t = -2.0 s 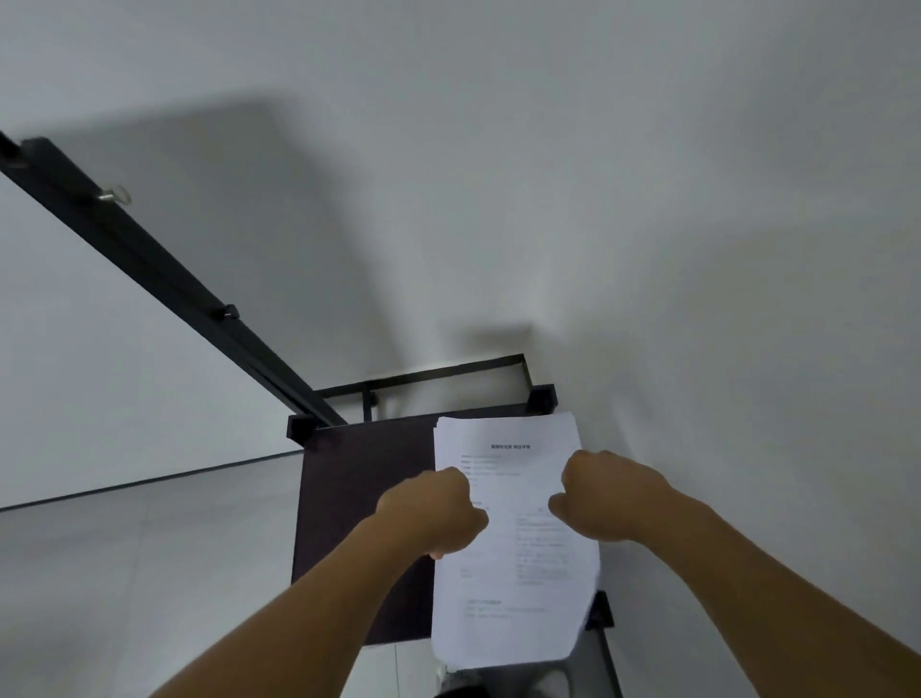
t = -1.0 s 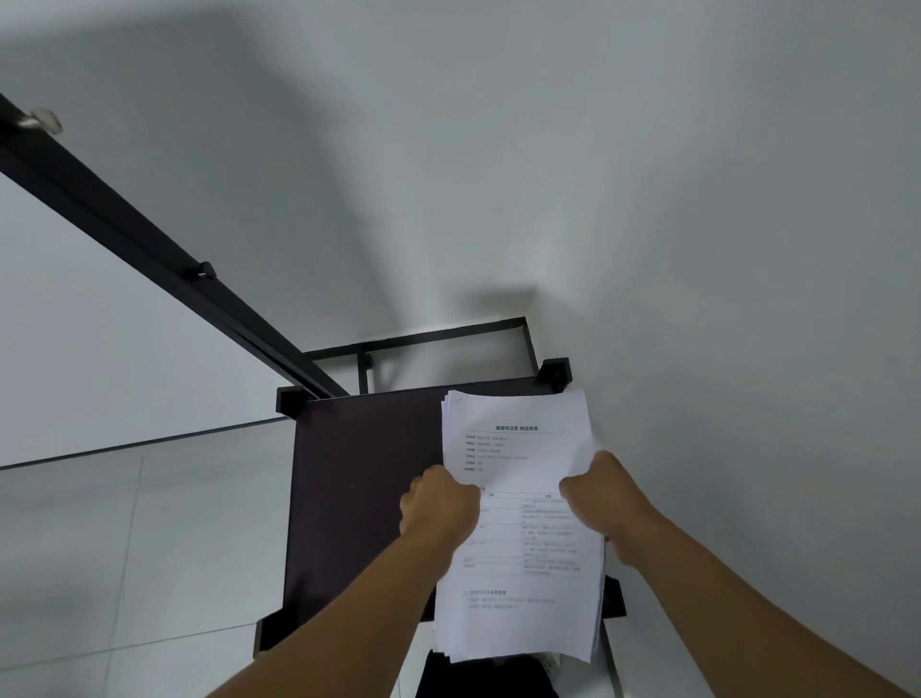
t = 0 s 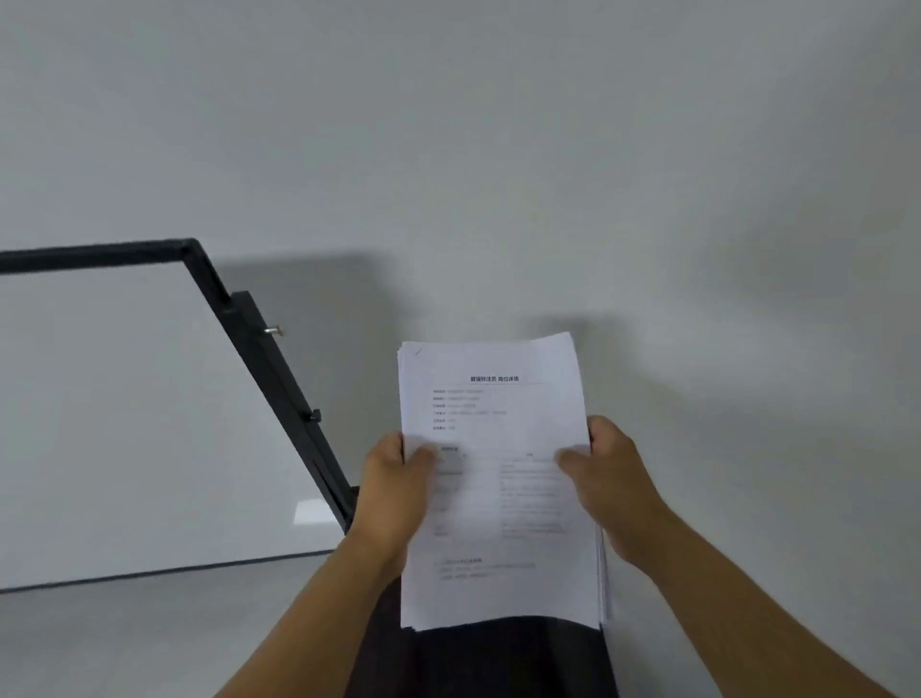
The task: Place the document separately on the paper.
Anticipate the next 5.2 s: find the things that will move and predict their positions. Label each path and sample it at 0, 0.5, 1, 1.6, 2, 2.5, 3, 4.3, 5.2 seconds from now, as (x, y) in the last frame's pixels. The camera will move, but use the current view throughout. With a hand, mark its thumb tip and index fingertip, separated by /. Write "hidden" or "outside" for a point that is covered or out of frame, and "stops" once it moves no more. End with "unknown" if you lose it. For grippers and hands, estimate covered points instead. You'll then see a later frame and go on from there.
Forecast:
stack of printed documents: (498, 482) (383, 150) outside hidden hidden hidden hidden hidden hidden
left hand: (425, 454)/(441, 452) (195, 100)/(244, 123) outside unknown
right hand: (564, 455)/(558, 438) (521, 109)/(499, 59) outside unknown

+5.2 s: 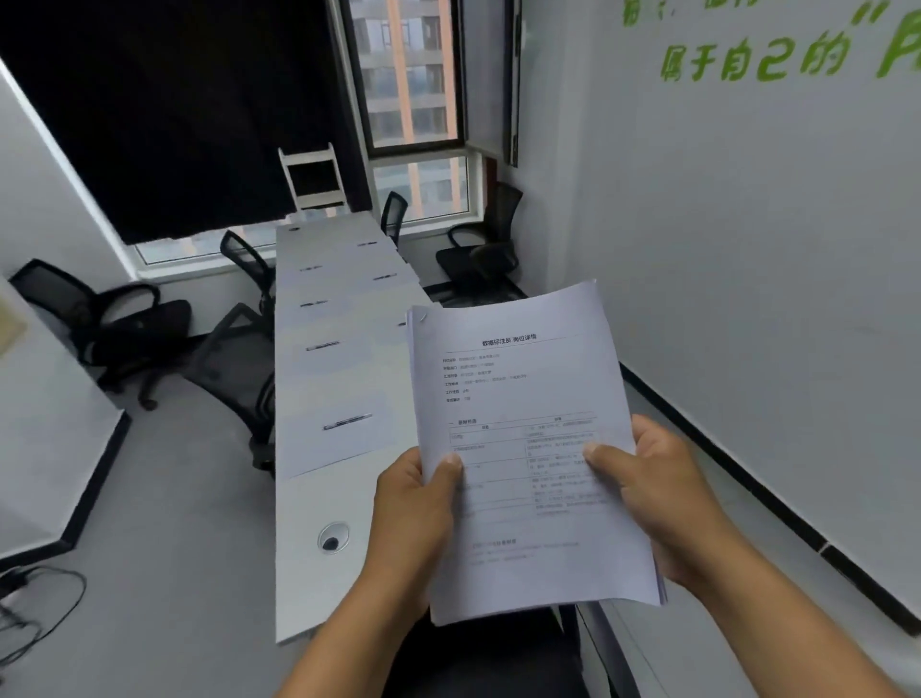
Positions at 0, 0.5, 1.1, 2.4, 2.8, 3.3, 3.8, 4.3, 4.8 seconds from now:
stack of printed documents: (530, 455) (439, 476) (451, 482) (466, 524) (439, 542) (425, 543) (434, 540) (459, 525) (469, 500)
stapled printed document: hidden hidden hidden hidden (495, 529) (530, 503) (527, 509) (536, 504) (516, 470)
left hand: (449, 460)/(470, 457) (369, 488)/(385, 482) (390, 492)/(404, 478) (408, 532)/(417, 521) (399, 537)/(410, 528) (375, 549)/(387, 542) (384, 544)/(396, 537) (408, 528)/(417, 518) (416, 504)/(426, 494)
right hand: (594, 448)/(581, 432) (490, 464)/(479, 450) (493, 467)/(485, 460) (501, 497)/(524, 512) (521, 488)/(519, 497) (552, 469)/(549, 474) (550, 472)/(547, 472) (544, 469)/(549, 469) (520, 450)/(524, 472)

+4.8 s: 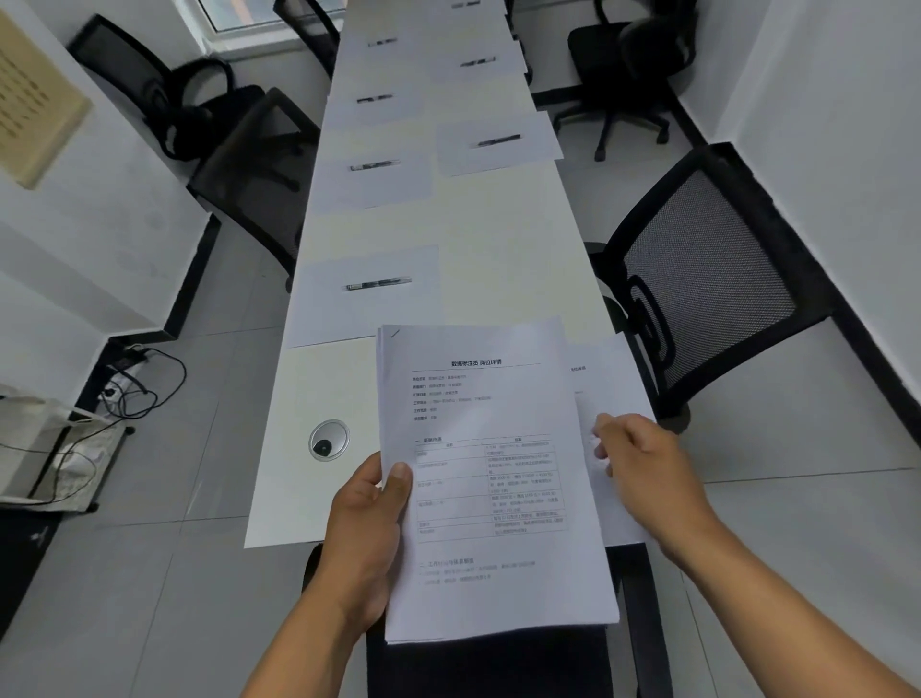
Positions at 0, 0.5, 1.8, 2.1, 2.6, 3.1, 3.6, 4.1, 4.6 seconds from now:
stack of printed documents: (489, 479) (479, 474) outside outside outside outside (58, 130) (242, 166) (296, 228)
left hand: (404, 468)/(424, 453) (357, 466)/(386, 449) outside outside outside outside (45, 101)/(60, 100) (231, 128)/(243, 137) (306, 187)/(313, 199)
right hand: (600, 417)/(597, 450) (553, 437)/(538, 429) outside outside outside outside (71, 116)/(78, 120) (265, 172)/(267, 173) (311, 251)/(310, 251)

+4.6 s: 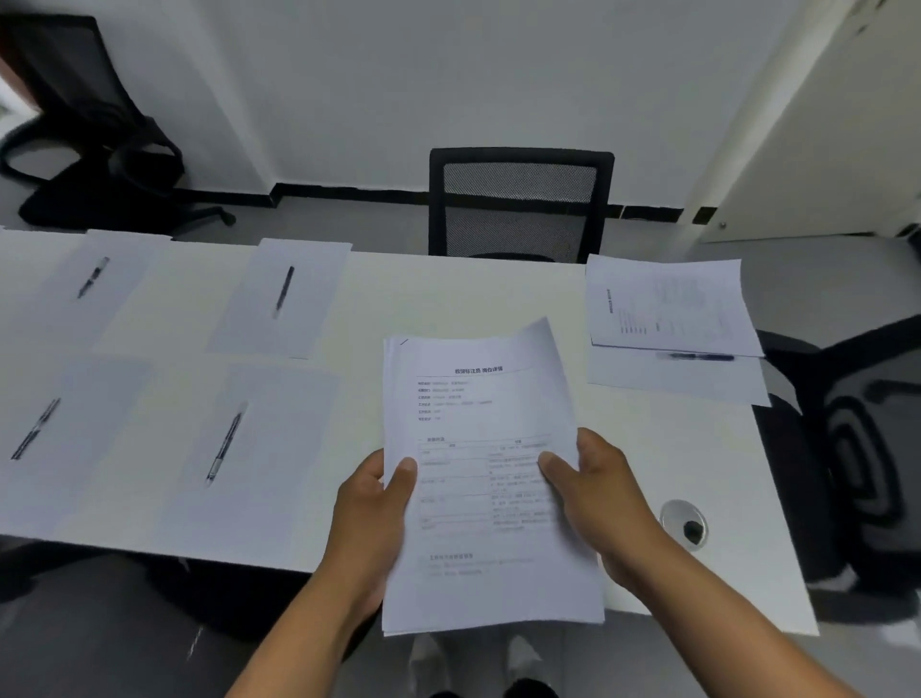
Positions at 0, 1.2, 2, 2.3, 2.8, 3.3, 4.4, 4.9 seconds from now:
stack of printed documents: (485, 479) (472, 506) (425, 509) (426, 513) (450, 509) (469, 509) (177, 608) (89, 597)
stapled printed document: hidden hidden (568, 496) (568, 496) (577, 494) (581, 480) stops
left hand: (409, 457)/(427, 454) (405, 481)/(417, 474) (364, 487)/(376, 478) (366, 492)/(380, 482) (388, 488)/(401, 476) (400, 484)/(414, 472) (63, 609)/(102, 585) outside/(13, 576)
right hand: (550, 449)/(543, 455) (543, 496)/(543, 509) (623, 489)/(631, 508) (621, 486)/(629, 506) (608, 477)/(619, 487) (584, 463)/(577, 508) (278, 555)/(308, 591) (191, 551)/(227, 587)

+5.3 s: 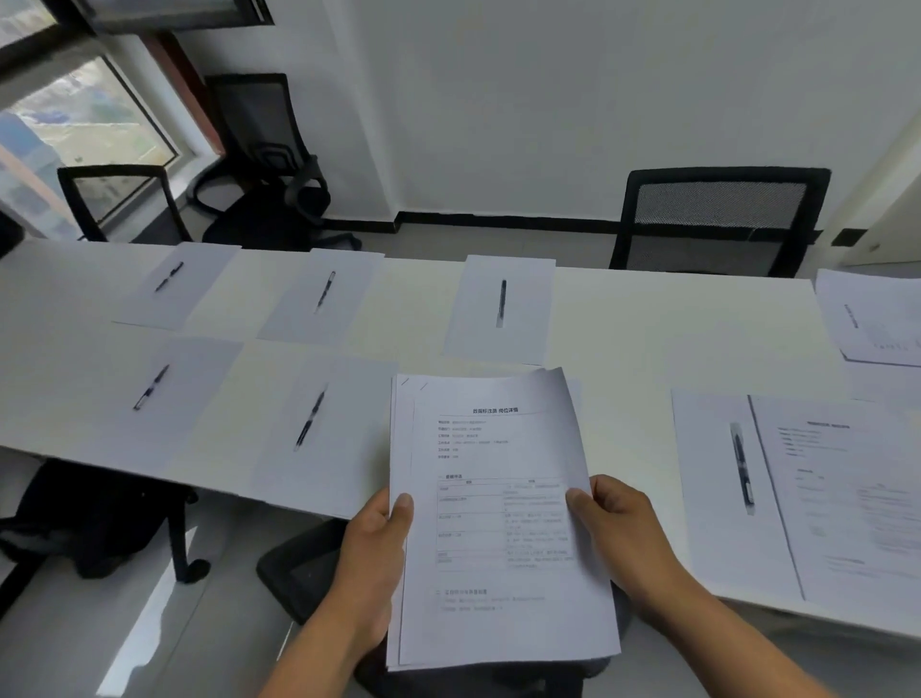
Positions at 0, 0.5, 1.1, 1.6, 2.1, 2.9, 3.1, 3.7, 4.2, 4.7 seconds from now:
stack of printed documents: (495, 518) (490, 505) (422, 478) (447, 479) (476, 471) (491, 466) (480, 477) (305, 508) (108, 566) (159, 510)
left hand: (408, 499)/(433, 491) (417, 479)/(438, 478) (365, 458)/(382, 455) (390, 458)/(407, 455) (418, 450)/(436, 448) (423, 443)/(443, 439) (406, 459)/(428, 453) (216, 503)/(249, 487) (31, 553)/(69, 535) (90, 492)/(124, 483)
right hand: (571, 489)/(594, 520) (568, 493)/(587, 525) (649, 466)/(647, 487) (641, 465)/(640, 483) (634, 465)/(635, 484) (597, 427)/(590, 466) (550, 437)/(577, 472) (373, 461)/(402, 493) (182, 516)/(197, 551) (225, 476)/(236, 501)

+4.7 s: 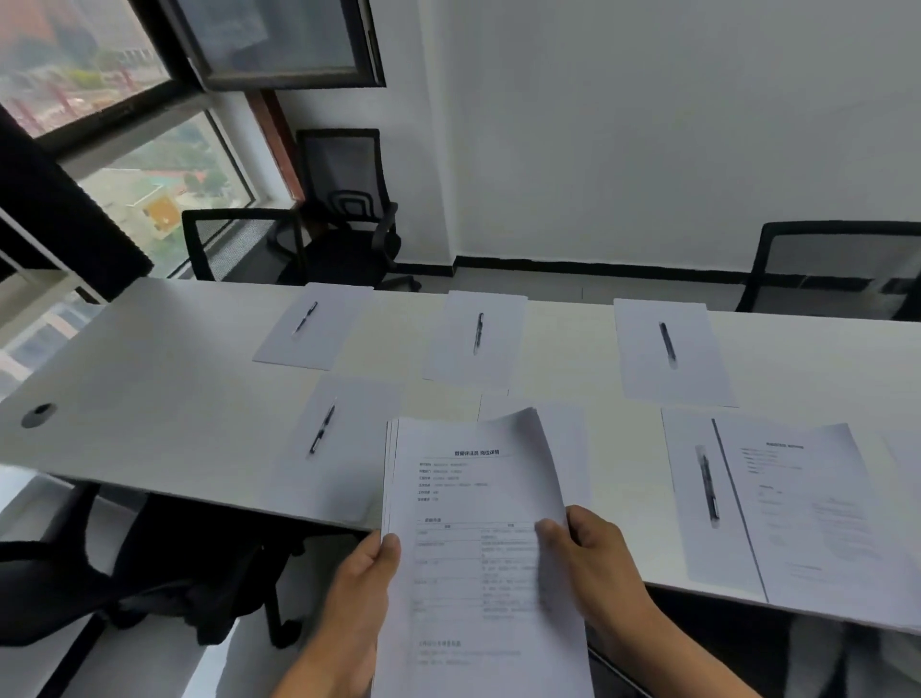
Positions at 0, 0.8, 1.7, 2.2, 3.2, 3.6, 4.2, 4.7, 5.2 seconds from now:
stack of printed documents: (479, 561) (512, 495) (461, 475) (476, 470) (494, 443) (464, 425) (319, 438) (280, 436) (296, 402)
left hand: (393, 542)/(420, 532) (449, 471)/(470, 476) (407, 454)/(426, 450) (421, 448)/(442, 448) (432, 425)/(455, 428) (396, 405)/(421, 407) (251, 424)/(279, 419) (221, 420)/(248, 418) (237, 389)/(260, 388)
right hand: (545, 523)/(574, 550) (571, 477)/(572, 503) (644, 463)/(637, 480) (642, 469)/(639, 482) (543, 418)/(551, 433) (514, 408)/(521, 417) (369, 419)/(378, 430) (327, 415)/(339, 431) (341, 383)/(349, 398)

